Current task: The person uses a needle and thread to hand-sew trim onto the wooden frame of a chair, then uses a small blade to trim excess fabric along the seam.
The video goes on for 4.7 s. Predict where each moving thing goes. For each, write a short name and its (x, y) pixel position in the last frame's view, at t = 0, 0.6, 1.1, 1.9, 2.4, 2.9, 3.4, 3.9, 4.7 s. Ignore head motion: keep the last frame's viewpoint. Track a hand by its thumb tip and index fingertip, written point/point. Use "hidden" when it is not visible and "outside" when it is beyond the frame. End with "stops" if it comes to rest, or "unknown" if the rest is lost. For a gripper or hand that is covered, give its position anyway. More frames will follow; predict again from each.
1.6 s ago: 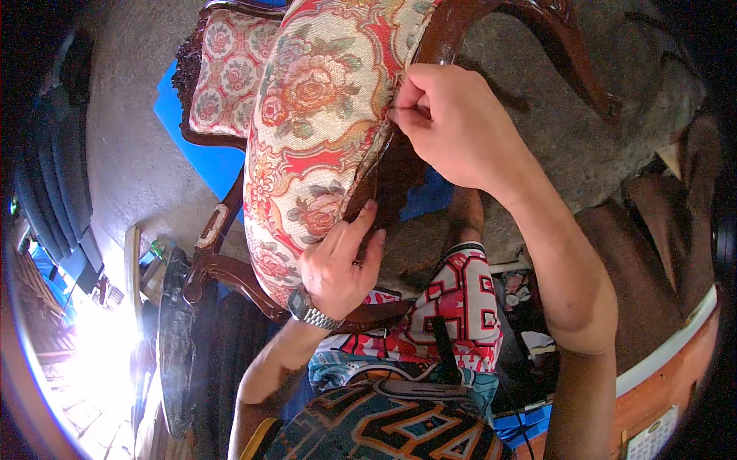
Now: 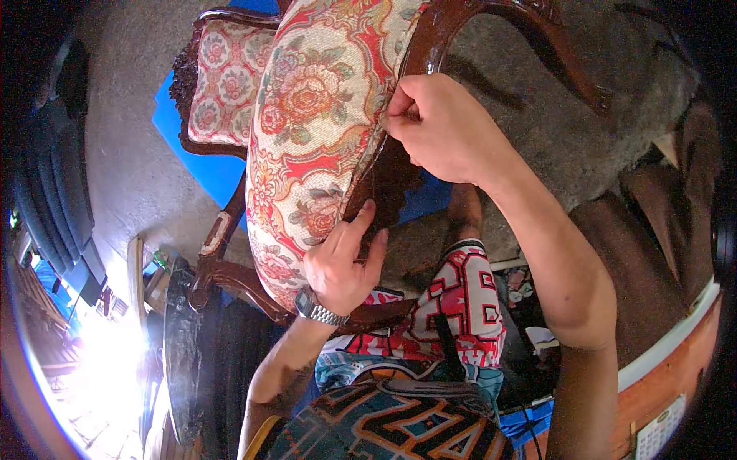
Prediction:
curved needle with tan thread: (383, 120) (382, 126) (387, 115) (537, 164) (653, 130) (450, 321) (606, 302) (558, 284) (547, 275)
right hand: (392, 116)/(403, 117) (387, 146)/(397, 123) (384, 125)/(397, 122) (548, 187)/(518, 139) (675, 136)/(642, 79) (447, 366)/(453, 340) (611, 302)/(602, 302) (560, 285)/(556, 286) (552, 273)/(545, 274)

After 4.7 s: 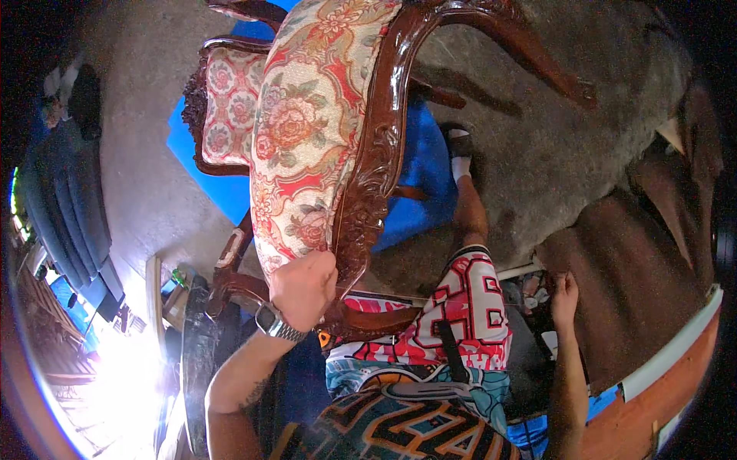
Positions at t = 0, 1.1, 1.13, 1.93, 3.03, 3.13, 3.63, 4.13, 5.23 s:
curved needle with tan thread: (554, 276) (366, 241) (365, 243) (354, 254) (382, 253) (410, 224) (367, 137) (369, 143) (361, 146)
left hand: (332, 268)/(325, 273) (343, 182)/(339, 169) (340, 188)/(339, 175) (333, 190)/(349, 147) (335, 222)/(343, 207) (338, 221)/(342, 209) (335, 217)/(337, 212) (329, 215)/(332, 214) unknown
right hand: (558, 273)/(553, 275) (373, 235)/(372, 252) (371, 237)/(370, 254) (356, 254)/(357, 265) (395, 254)/(391, 259) (429, 221)/(423, 223) (378, 141)/(390, 137) (375, 147)/(387, 144) (368, 148)/(379, 145)

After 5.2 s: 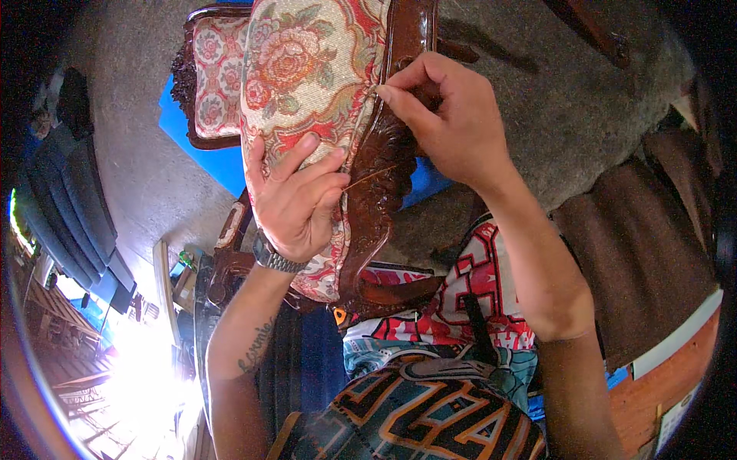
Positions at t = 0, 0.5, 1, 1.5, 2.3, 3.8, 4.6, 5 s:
curved needle with tan thread: (375, 91) (368, 99) (357, 104) (356, 129) (548, 352) (387, 93) (372, 99) (371, 100)
right hand: (384, 93)/(397, 89) (370, 100)/(380, 94) (361, 109)/(377, 89) (371, 148)/(358, 125) (551, 352)/(546, 362) (410, 99)/(419, 92) (382, 107)/(390, 97) (380, 102)/(390, 101)

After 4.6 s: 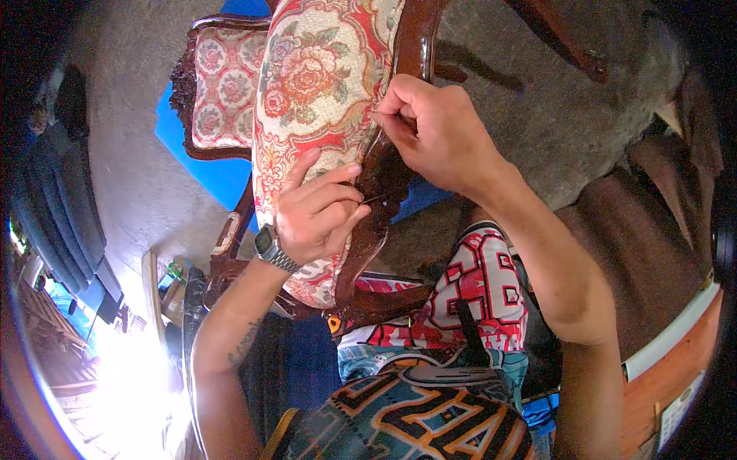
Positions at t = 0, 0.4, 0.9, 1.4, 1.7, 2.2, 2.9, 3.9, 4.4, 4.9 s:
curved needle with tan thread: (375, 113) (374, 113) (376, 122) (378, 121) (371, 122) (368, 123) (344, 161) (553, 370) (568, 338) (536, 361)
left hand: (360, 207)/(348, 215) (359, 206)/(347, 214) (360, 207)/(346, 216) (361, 211)/(354, 216) (361, 211)/(354, 215) (361, 212)/(355, 215) (357, 219)/(353, 218) (380, 232)/(364, 223) (367, 257)/(343, 257) (440, 219)/(439, 196)
right hand: (384, 120)/(391, 111) (382, 116)/(390, 115) (385, 117)/(393, 123) (381, 133)/(393, 121) (377, 129)/(391, 124) (374, 133)/(382, 119) (356, 176)/(357, 155) (550, 366)/(549, 372) (565, 339)/(564, 342) (527, 375)/(535, 366)

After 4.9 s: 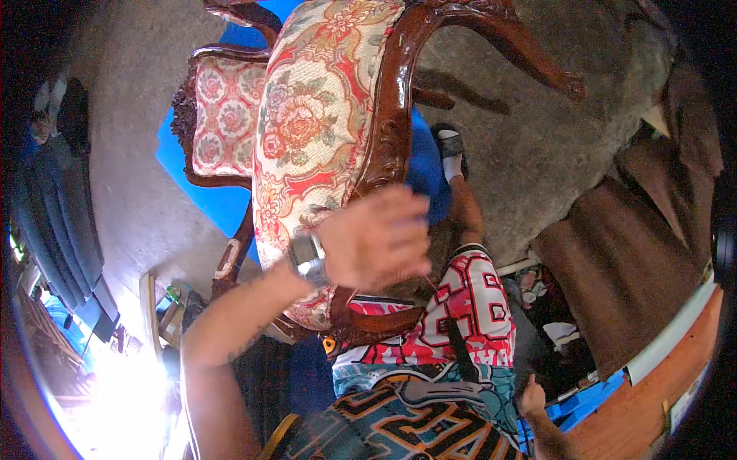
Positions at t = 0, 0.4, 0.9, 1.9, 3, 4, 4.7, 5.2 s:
curved needle with tan thread: (532, 375) (534, 373) (537, 368) (540, 328) (387, 176) (351, 166) (349, 169) (351, 163)
left hand: (422, 242)/(420, 221) (346, 163)/(337, 114) (378, 237)/(383, 219) (333, 200)/(316, 186) (335, 217)/(337, 190) (333, 220)/(335, 196) (334, 218)/(334, 203) (333, 221)/(336, 205)
right hand: (524, 389)/(531, 380) (526, 385)/(534, 375) (530, 380)/(537, 372) (538, 332)/(538, 336) (399, 183)/(399, 181) (356, 173)/(368, 167) (350, 177)/(366, 170) (357, 170)/(370, 163)

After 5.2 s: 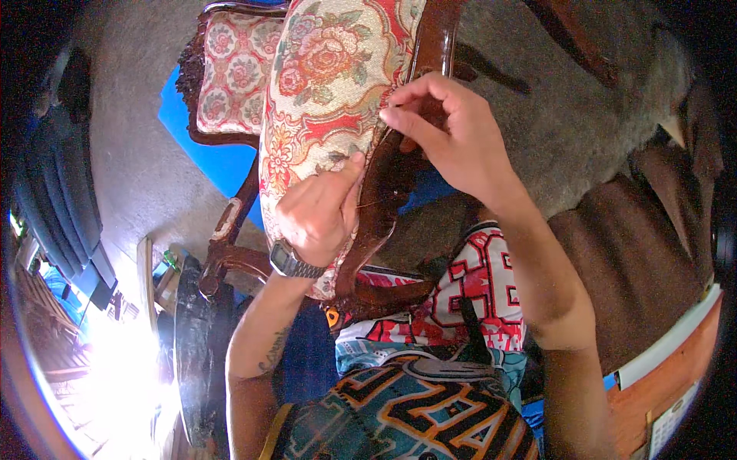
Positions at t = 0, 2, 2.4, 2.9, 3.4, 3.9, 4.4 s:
curved needle with tan thread: (381, 109) (565, 332) (557, 286) (379, 131) (374, 124) (378, 119) (381, 129)
left hand: (352, 176)/(358, 158) (384, 184)/(388, 145) (340, 208)/(355, 173) (337, 200)/(352, 160) (337, 201)/(358, 162) (341, 202)/(367, 160) (340, 206)/(366, 161)
right hand: (389, 117)/(402, 113) (569, 333)/(561, 340) (561, 290)/(559, 294) (390, 140)/(400, 132) (382, 129)/(393, 123) (389, 126)/(398, 120) (393, 128)/(396, 127)

